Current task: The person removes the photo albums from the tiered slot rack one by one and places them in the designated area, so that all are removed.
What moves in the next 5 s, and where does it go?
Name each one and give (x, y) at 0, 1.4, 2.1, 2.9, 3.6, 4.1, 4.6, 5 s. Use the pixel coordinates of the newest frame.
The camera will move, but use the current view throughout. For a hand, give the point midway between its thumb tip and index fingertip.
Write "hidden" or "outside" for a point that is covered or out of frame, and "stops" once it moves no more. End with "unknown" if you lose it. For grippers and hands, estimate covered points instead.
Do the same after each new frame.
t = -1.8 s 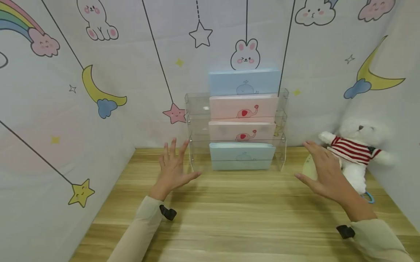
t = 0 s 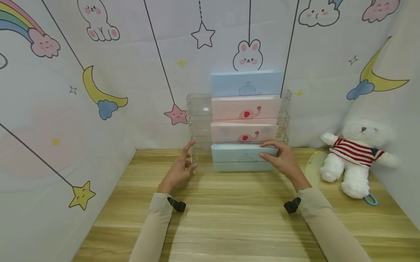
light blue whale photo album: (245, 158) (245, 148) (240, 171) (231, 188) (228, 188) stops
right hand: (256, 150) (259, 138) (255, 153) (242, 168) (237, 167) (237, 172) (237, 172) (248, 169)

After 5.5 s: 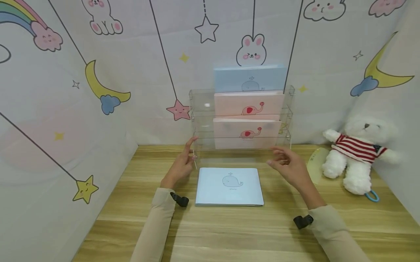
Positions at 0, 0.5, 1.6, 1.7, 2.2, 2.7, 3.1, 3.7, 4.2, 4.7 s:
pink elephant photo album: (247, 133) (247, 133) (247, 133) (247, 133) (247, 133) (246, 133) (246, 133) (246, 131) (247, 127) (249, 124)
right hand: (265, 153) (273, 139) (268, 122) (268, 122) (260, 123) (258, 124) (259, 125) (258, 123) (260, 119) (266, 114)

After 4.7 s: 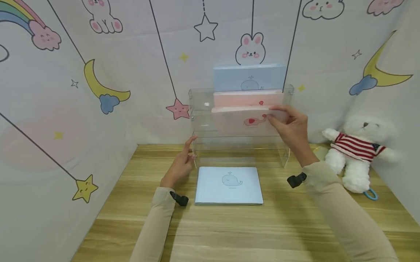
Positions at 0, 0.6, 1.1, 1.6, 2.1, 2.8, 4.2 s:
pink elephant photo album: (249, 122) (260, 125) (275, 133) (288, 145) (297, 156) (304, 177) (301, 200)
right hand: (265, 113) (278, 116) (294, 123) (307, 135) (315, 146) (323, 164) (310, 179)

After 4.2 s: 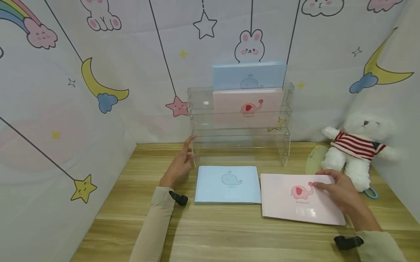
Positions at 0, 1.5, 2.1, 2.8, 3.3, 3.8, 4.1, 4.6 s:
right hand: (310, 178) (310, 178) (298, 141) (275, 106) (270, 98) (266, 95) (258, 92) (256, 97)

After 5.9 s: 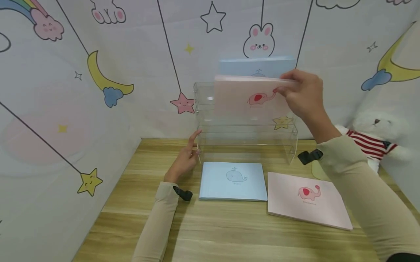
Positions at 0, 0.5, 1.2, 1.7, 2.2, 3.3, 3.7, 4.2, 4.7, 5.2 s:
pink elephant photo album: (255, 99) (250, 138) (236, 186) (234, 213) (235, 223) (230, 229) stops
right hand: (273, 85) (271, 126) (256, 171) (249, 193) (244, 201) (242, 204) (241, 191) (246, 165) (261, 143) (275, 121)

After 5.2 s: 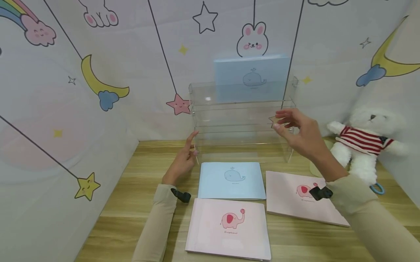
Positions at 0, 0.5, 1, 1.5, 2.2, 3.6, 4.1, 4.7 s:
light blue whale photo album: (252, 79) (252, 79) (252, 79) (252, 79) (252, 80) (270, 71) (292, 111) (300, 178)
right hand: (270, 119) (280, 84) (285, 59) (274, 60) (265, 65) (296, 54) (320, 94) (319, 155)

